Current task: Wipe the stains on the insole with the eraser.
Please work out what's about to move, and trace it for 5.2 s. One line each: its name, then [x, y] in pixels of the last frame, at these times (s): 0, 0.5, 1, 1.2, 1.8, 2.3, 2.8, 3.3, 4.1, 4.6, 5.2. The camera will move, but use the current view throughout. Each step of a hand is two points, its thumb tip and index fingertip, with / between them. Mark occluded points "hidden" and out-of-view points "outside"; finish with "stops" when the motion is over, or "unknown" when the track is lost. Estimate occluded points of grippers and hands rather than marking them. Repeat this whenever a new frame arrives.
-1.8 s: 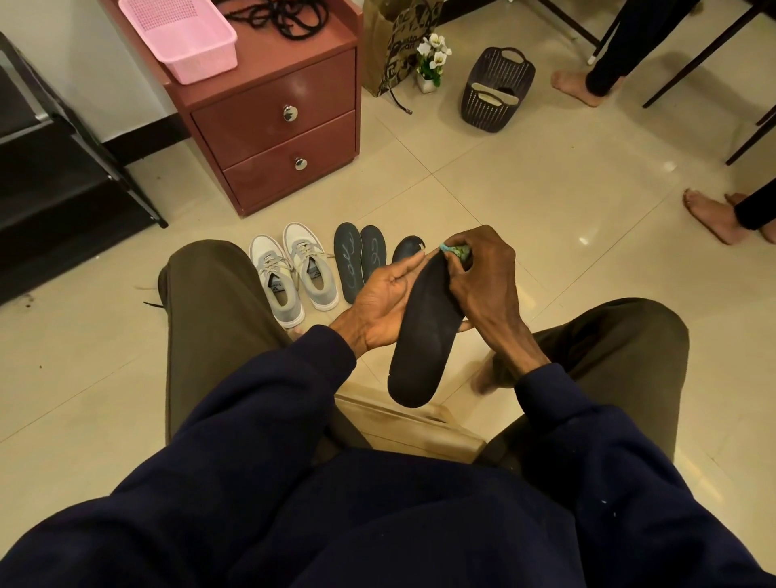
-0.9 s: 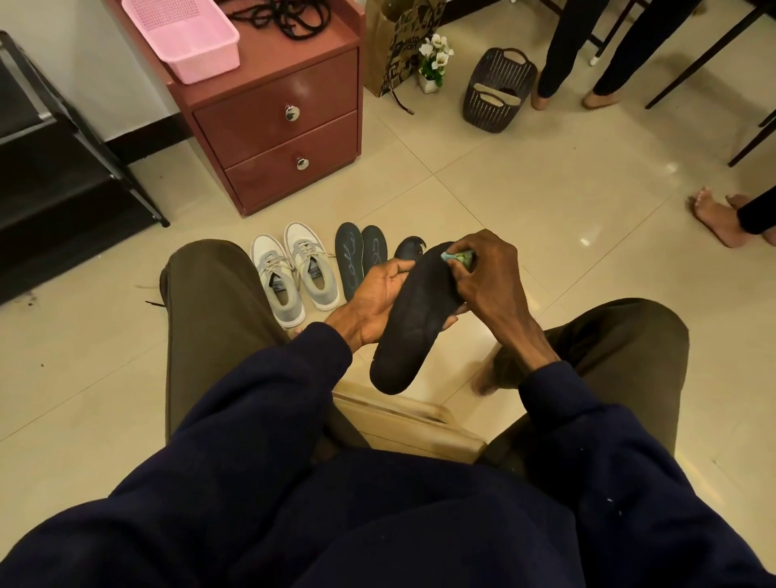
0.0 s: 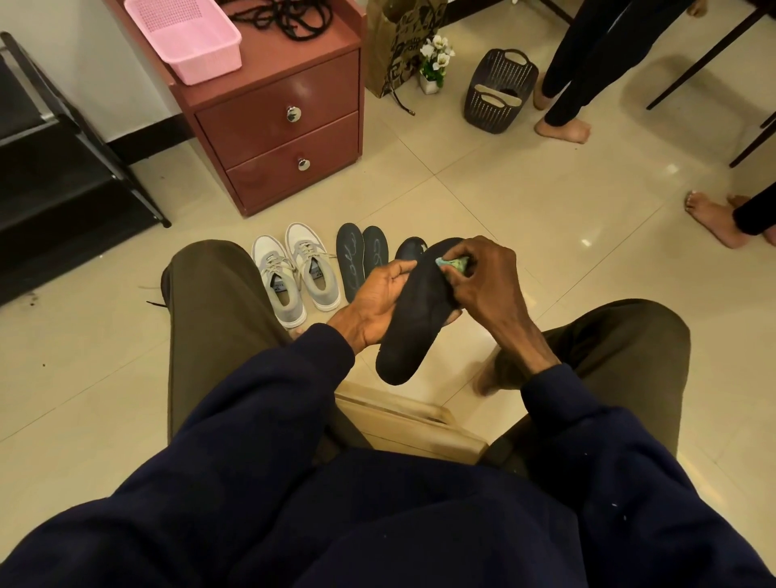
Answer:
small blue-green eraser: [452, 263] [422, 276] [399, 294] [440, 265] [397, 291] [391, 297] [415, 280] [421, 276] [459, 252] [464, 251] [467, 250]
worn black insole: [421, 310] [418, 298] [417, 271] [414, 288] [417, 261] [413, 257] [409, 251] [393, 234] [424, 273] [422, 279] [421, 318]
left hand: [422, 265]/[453, 273] [410, 264]/[437, 272] [407, 254]/[428, 261] [402, 261]/[430, 265] [401, 257]/[423, 263] [399, 246]/[425, 254] [395, 244]/[431, 250] [393, 243]/[406, 232] [434, 295]/[440, 256] [438, 292]/[450, 261] [440, 319]/[452, 265]
right hand: [441, 266]/[445, 262] [408, 289]/[409, 281] [392, 302]/[391, 293] [429, 268]/[433, 264] [390, 297]/[390, 288] [387, 298]/[386, 291] [406, 284]/[408, 276] [411, 283]/[414, 271] [453, 255]/[454, 251] [453, 254]/[456, 248] [457, 248]/[459, 247]

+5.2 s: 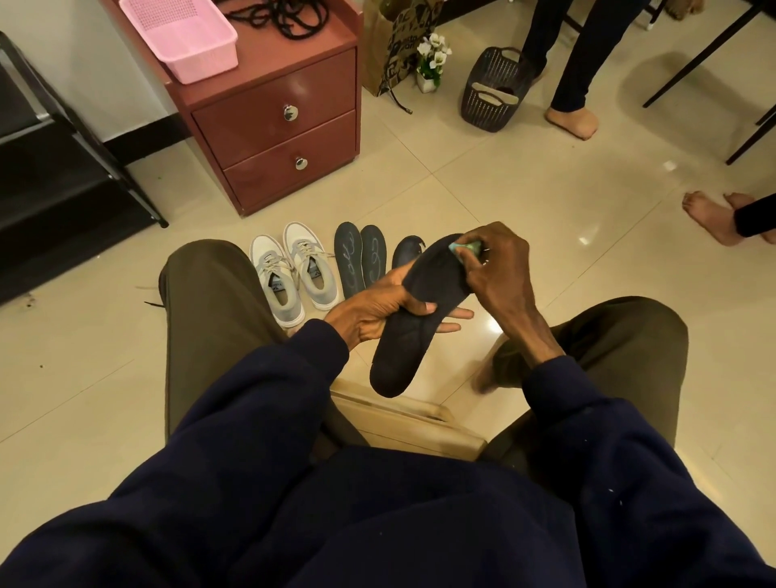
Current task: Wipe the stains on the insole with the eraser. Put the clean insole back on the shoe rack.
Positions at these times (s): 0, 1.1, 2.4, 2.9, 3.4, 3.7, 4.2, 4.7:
small blue-green eraser: [466, 247] [463, 263] hidden [456, 291] [447, 271] [425, 229] [257, 149] [75, 78]
worn black insole: [421, 315] [430, 266] [440, 277] [439, 278] [426, 267] [397, 222] [214, 153] [23, 89]
worn black insole: [407, 252] [407, 252] [407, 252] [418, 264] [402, 249] [357, 211] [122, 137] outside
left hand: [439, 316]/[451, 262] [425, 258]/[422, 221] [411, 283]/[394, 267] [409, 289]/[400, 282] [395, 276]/[389, 264] [349, 247]/[338, 234] [152, 191]/[130, 182] outside
right hand: [456, 246]/[458, 245] [461, 250]/[455, 247] [444, 279]/[448, 283] [443, 286]/[452, 290] [433, 267]/[439, 266] [403, 228]/[406, 228] [231, 154]/[235, 155] [46, 91]/[36, 78]

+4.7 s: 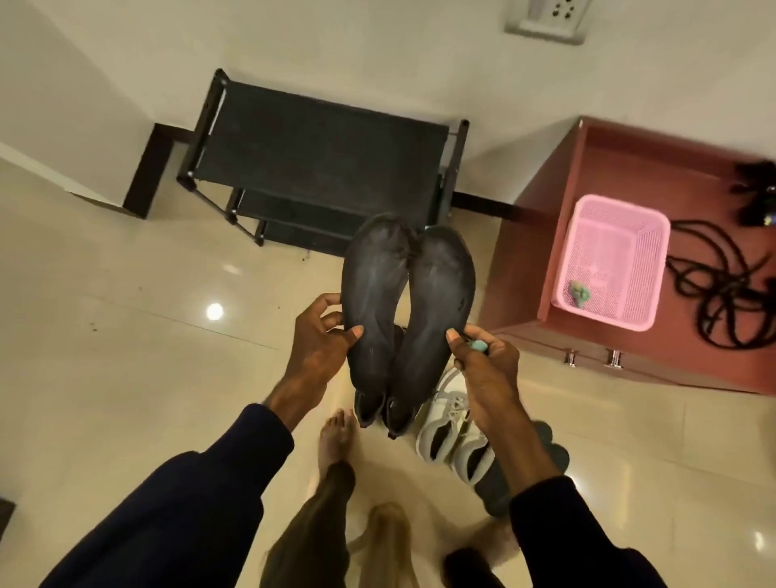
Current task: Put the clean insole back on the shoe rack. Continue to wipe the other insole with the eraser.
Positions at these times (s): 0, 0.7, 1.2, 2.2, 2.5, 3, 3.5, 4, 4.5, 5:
small blue-green eraser: [478, 346] [421, 230] [433, 207] [438, 235] [470, 311] [550, 437] [580, 509] [559, 513] [554, 511] [591, 572]
worn black insole: [435, 315] [390, 208] [402, 192] [396, 191] stops
worn black insole: [373, 303] [342, 199] [363, 176] stops
dark gray insole with chalk scribbles: [495, 481] [495, 481] [495, 481] [495, 481] [495, 481] [495, 481] [495, 481] [495, 481] [527, 457] [563, 520]
left hand: [365, 323]/[354, 295] [324, 218]/[320, 198] [349, 187]/[343, 170] [351, 211]/[349, 198] [388, 290]/[395, 284] [488, 423]/[489, 413] [521, 484]/[524, 476] [510, 482]/[513, 469] [503, 488]/[517, 448] [548, 523]/[552, 512]
right hand: [448, 329]/[452, 320] [397, 219]/[408, 218] [411, 197]/[424, 200] [423, 232]/[423, 226] [447, 306]/[447, 303] [539, 443]/[540, 429] [571, 509]/[574, 498] [553, 507]/[555, 505] [548, 507]/[551, 504] [584, 569]/[586, 564]

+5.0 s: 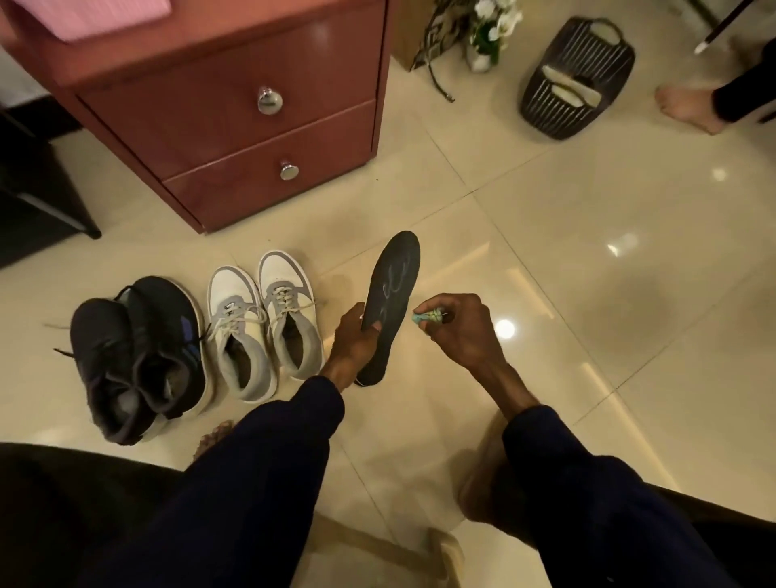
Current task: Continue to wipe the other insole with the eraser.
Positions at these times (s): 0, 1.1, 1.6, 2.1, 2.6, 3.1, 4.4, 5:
small blue-green eraser: [428, 316] [417, 521] outside outside [423, 521] [387, 578] outside [484, 488]
dark gray insole with chalk scribbles: [389, 306] [419, 453] [408, 452] [428, 427] [427, 432] [410, 413] [438, 454] [441, 472]
left hand: [379, 322]/[380, 311] [348, 476]/[414, 481] [333, 468]/[401, 483] [366, 446]/[432, 461] [363, 436]/[429, 481] [337, 427]/[417, 464] [384, 459]/[434, 496] [392, 467]/[455, 515]
right hand: [421, 321]/[417, 314] [425, 533]/[423, 508] outside outside [414, 525]/[417, 516] [372, 586]/[365, 580] [365, 582]/[358, 569] [465, 495]/[465, 476]

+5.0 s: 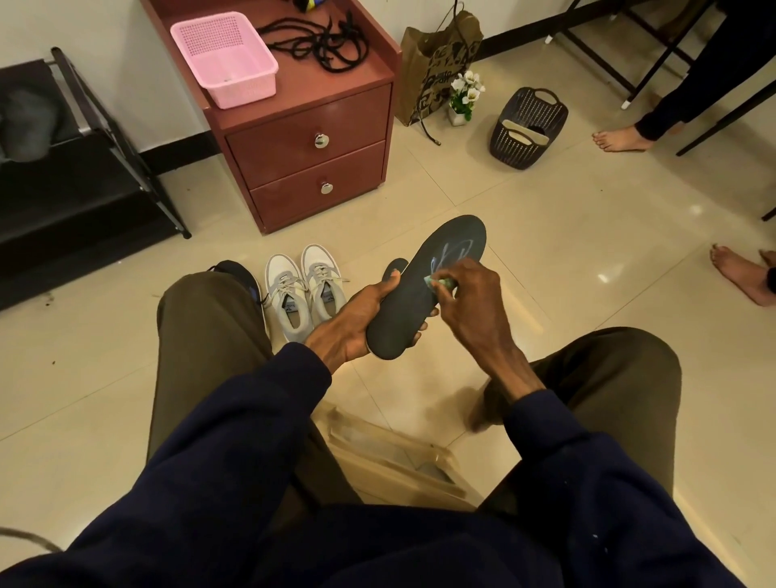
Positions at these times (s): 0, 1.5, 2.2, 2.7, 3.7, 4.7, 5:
small blue-green eraser: [441, 282] [435, 287] [438, 285] [454, 279] [430, 296] [408, 312] [459, 283]
right hand: [433, 286]/[433, 279] [423, 290]/[425, 287] [432, 285]/[433, 281] [447, 276]/[447, 275] [422, 297]/[416, 299] [401, 314]/[399, 310] [443, 284]/[441, 283]

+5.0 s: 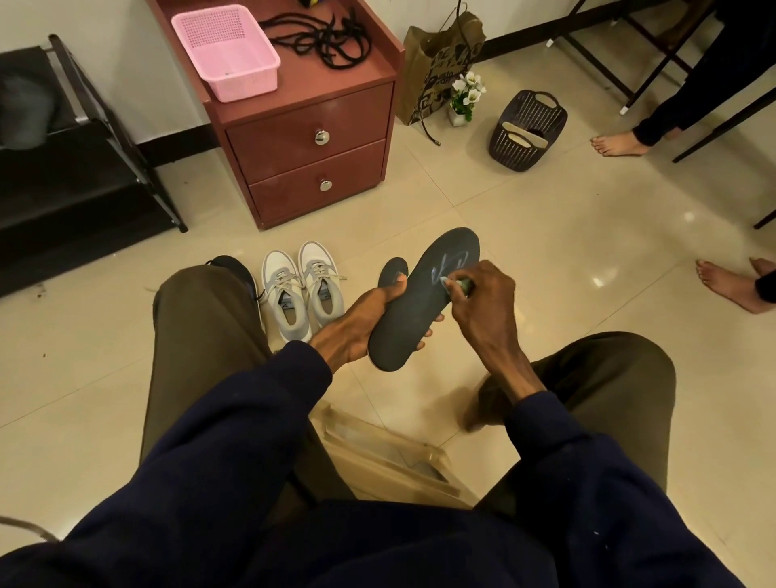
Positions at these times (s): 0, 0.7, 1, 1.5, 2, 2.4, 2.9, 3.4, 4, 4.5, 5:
small blue-green eraser: [457, 282] [381, 334] [418, 299] [420, 300] [439, 288] [455, 282] [450, 283] [445, 287] [403, 309] [416, 296] [427, 290]
dark gray insole with chalk scribbles: [422, 297] [409, 276] [413, 272] [405, 264] [422, 285] [426, 294] [427, 301] [420, 311] [405, 313] [400, 326] [402, 328]
left hand: [402, 275]/[431, 305] [384, 265]/[410, 284] [383, 263]/[413, 280] [375, 261]/[410, 275] [399, 274]/[425, 293] [404, 279]/[429, 303] [411, 285]/[437, 302] [408, 280]/[434, 298] [393, 270]/[423, 288] [394, 272]/[427, 297] [401, 274]/[432, 303]
right hand: [442, 284]/[440, 282] [372, 343]/[372, 339] [398, 312]/[402, 307] [409, 304]/[412, 302] [420, 298]/[420, 295] [439, 285]/[438, 284] [444, 282]/[444, 280] [428, 291]/[430, 290] [399, 307]/[400, 303] [411, 298]/[409, 296] [426, 290]/[427, 289]

